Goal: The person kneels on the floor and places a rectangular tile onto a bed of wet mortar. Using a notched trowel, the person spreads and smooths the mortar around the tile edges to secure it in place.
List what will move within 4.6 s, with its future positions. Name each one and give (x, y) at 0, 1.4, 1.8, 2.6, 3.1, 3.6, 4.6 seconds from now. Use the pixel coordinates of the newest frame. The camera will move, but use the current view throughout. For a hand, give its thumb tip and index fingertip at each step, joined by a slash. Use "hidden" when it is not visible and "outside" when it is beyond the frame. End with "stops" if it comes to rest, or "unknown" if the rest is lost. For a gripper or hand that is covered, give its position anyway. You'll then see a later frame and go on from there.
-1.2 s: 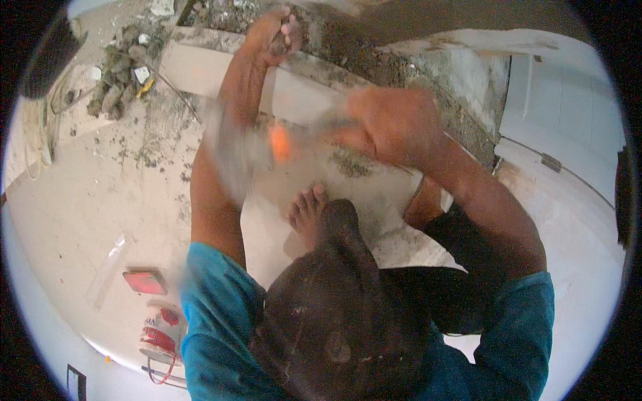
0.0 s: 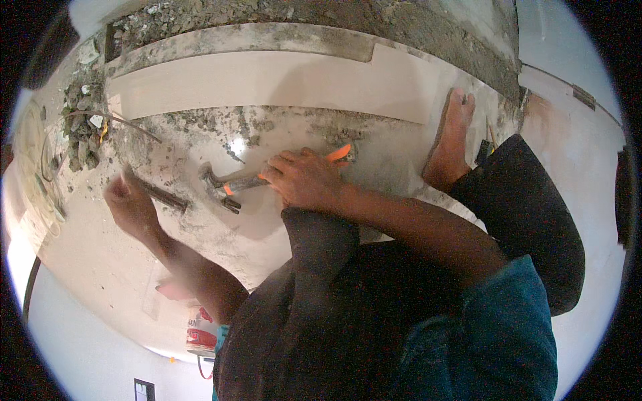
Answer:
claw hammer with orange and black handle: (235, 186) (313, 158) (254, 192) (342, 105) (327, 123) (361, 127) (364, 72)
metal chisel: (160, 194) (160, 194) (160, 194) (263, 23) (274, 34) (285, 18) (289, 7)
left hand: (127, 164)/(121, 176) outside (131, 175)/(125, 184) (257, 19)/(282, 23) outside/(285, 4) outside/(298, 2) outside
right hand: (276, 188)/(269, 176) (270, 181)/(270, 172) (295, 192)/(292, 174) (387, 120)/(396, 89) (375, 138)/(384, 106) (394, 133)/(404, 100) (399, 91)/(410, 64)

